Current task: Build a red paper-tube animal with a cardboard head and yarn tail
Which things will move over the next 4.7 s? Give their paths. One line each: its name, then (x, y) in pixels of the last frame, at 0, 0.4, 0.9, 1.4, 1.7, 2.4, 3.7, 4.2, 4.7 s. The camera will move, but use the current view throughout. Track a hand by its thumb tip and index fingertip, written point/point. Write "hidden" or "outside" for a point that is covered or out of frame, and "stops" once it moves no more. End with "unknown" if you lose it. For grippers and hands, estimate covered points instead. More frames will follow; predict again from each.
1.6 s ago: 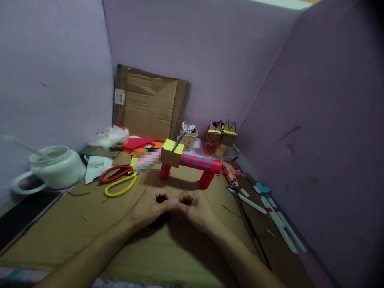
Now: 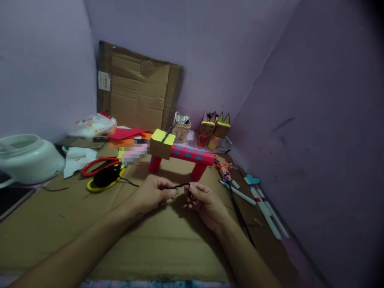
black yarn strand: (182, 186) (184, 187) (172, 187) (167, 190) (171, 198) (172, 197) (163, 190) (171, 184) (182, 184)
left hand: (180, 192)/(178, 197) (178, 189)/(181, 200) (171, 180)/(170, 182) (169, 175)/(167, 180) (176, 189)/(170, 195) (173, 190)/(168, 196) (167, 182)/(162, 189) (165, 173)/(160, 179) (167, 187)/(163, 191)
right hand: (190, 189)/(187, 188) (184, 187)/(181, 187) (177, 193)/(176, 198) (172, 200)/(172, 201) (183, 190)/(182, 176) (177, 195)/(167, 197) (166, 207)/(164, 194) (176, 193)/(177, 197) (198, 178)/(196, 187)

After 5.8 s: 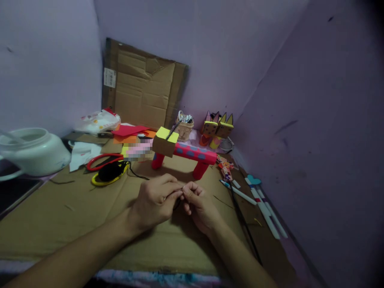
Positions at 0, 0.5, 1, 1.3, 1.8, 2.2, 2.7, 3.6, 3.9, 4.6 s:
black yarn strand: (180, 195) (175, 193) (182, 196) (180, 192) (173, 188) (170, 185) (169, 187) (176, 195) (189, 189) (190, 188)
left hand: (179, 191)/(186, 194) (174, 191)/(173, 199) (160, 199)/(152, 208) (181, 188)/(181, 185) (173, 173)/(169, 176) (170, 169)/(166, 171) (168, 172)/(164, 174) (180, 188)/(178, 191) (185, 186)/(189, 179) (190, 190)/(189, 198)
right hand: (183, 187)/(185, 194) (179, 190)/(183, 194) (188, 185)/(185, 183) (184, 187)/(182, 180) (181, 186)/(171, 188) (172, 201)/(172, 194) (175, 194)/(176, 188) (177, 191)/(174, 201) (191, 181)/(188, 184) (197, 179)/(193, 175)

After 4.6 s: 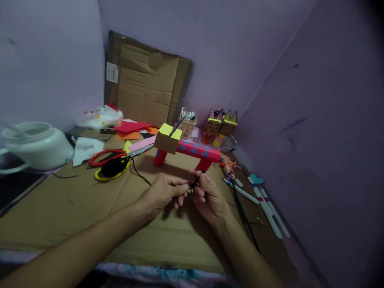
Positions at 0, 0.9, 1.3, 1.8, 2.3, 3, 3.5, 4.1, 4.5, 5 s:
black yarn strand: (193, 185) (194, 184) (192, 183) (178, 190) (184, 189) (183, 187) (186, 190) (192, 182) stops
left hand: (193, 188)/(192, 195) (190, 190)/(193, 197) (182, 186)/(183, 191) (173, 188)/(175, 196) (179, 187)/(178, 192) (188, 180)/(182, 186) (192, 181)/(182, 191) (192, 186)/(192, 185) (192, 189)/(191, 194) (188, 187)/(188, 188)
right hand: (200, 176)/(196, 173) (200, 176)/(198, 173) (205, 171)/(201, 167) (183, 192)/(173, 183) (184, 189)/(180, 188) (185, 182)/(183, 182) (187, 183)/(186, 182) (196, 177)/(194, 175) (197, 176)/(194, 174) (199, 176)/(201, 176)

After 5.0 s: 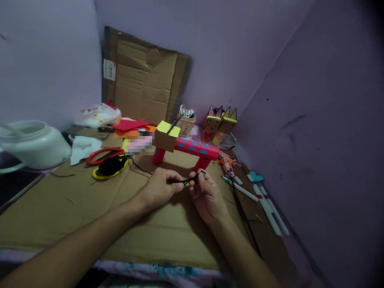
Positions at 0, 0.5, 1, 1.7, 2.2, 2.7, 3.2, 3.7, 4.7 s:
black yarn strand: (188, 181) (189, 178) (189, 178) (188, 178) (181, 180) (177, 189) (181, 191) (180, 188) (190, 183)
left hand: (187, 185)/(187, 187) (186, 181)/(185, 184) (187, 180)/(185, 183) (186, 181)/(185, 181) (177, 181)/(177, 184) (174, 188)/(176, 194) (179, 187)/(179, 189) (183, 183)/(178, 187) (185, 182)/(182, 187)
right hand: (198, 174)/(199, 174) (199, 174)/(201, 173) (199, 176)/(200, 173) (199, 178)/(199, 175) (207, 174)/(207, 168) (179, 193)/(172, 183) (184, 188)/(179, 187) (183, 185)/(181, 185) (198, 177)/(198, 173)

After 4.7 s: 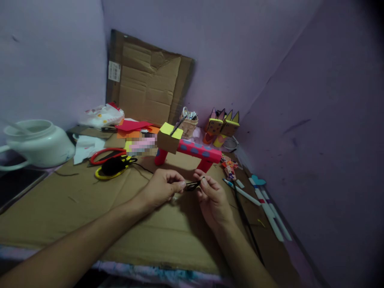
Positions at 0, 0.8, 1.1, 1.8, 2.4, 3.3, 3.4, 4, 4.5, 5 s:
black yarn strand: (192, 185) (193, 188) (191, 188) (194, 185) (192, 185) (183, 196) (182, 197) (188, 190) (190, 189) (190, 187)
left hand: (187, 184)/(184, 189) (190, 190)/(187, 194) (186, 190)/(184, 195) (186, 189)/(190, 190) (184, 192)/(180, 203) (186, 188)/(186, 194) (187, 183)/(190, 182) (184, 193)/(190, 194) (180, 196)/(183, 201) (183, 184)/(185, 183)
right hand: (200, 179)/(200, 176) (199, 181)/(199, 183) (197, 181)/(197, 183) (202, 180)/(203, 182) (200, 181)/(200, 186) (180, 196)/(182, 196) (184, 195)/(185, 195) (193, 188)/(192, 184) (199, 183)/(193, 173) (196, 186)/(197, 186)

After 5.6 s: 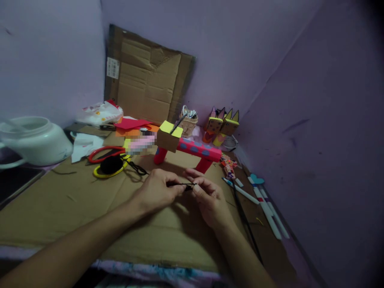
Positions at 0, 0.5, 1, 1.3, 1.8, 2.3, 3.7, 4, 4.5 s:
black yarn strand: (189, 186) (191, 183) (195, 183) (193, 190) (190, 199) (185, 198) (186, 197) (195, 185) (199, 184)
left hand: (184, 186)/(187, 188) (184, 188)/(183, 190) (183, 190)/(179, 197) (185, 191)/(184, 197) (175, 195)/(175, 198) (182, 190)/(183, 191) (181, 189)/(184, 195) (181, 188)/(182, 194) (179, 194)/(175, 203)
right hand: (193, 186)/(194, 188) (200, 183)/(201, 183) (204, 180)/(203, 179) (200, 185)/(199, 185) (193, 188)/(192, 191) (187, 189)/(187, 194) (187, 191)/(187, 193) (200, 180)/(198, 177) (210, 177)/(207, 173)

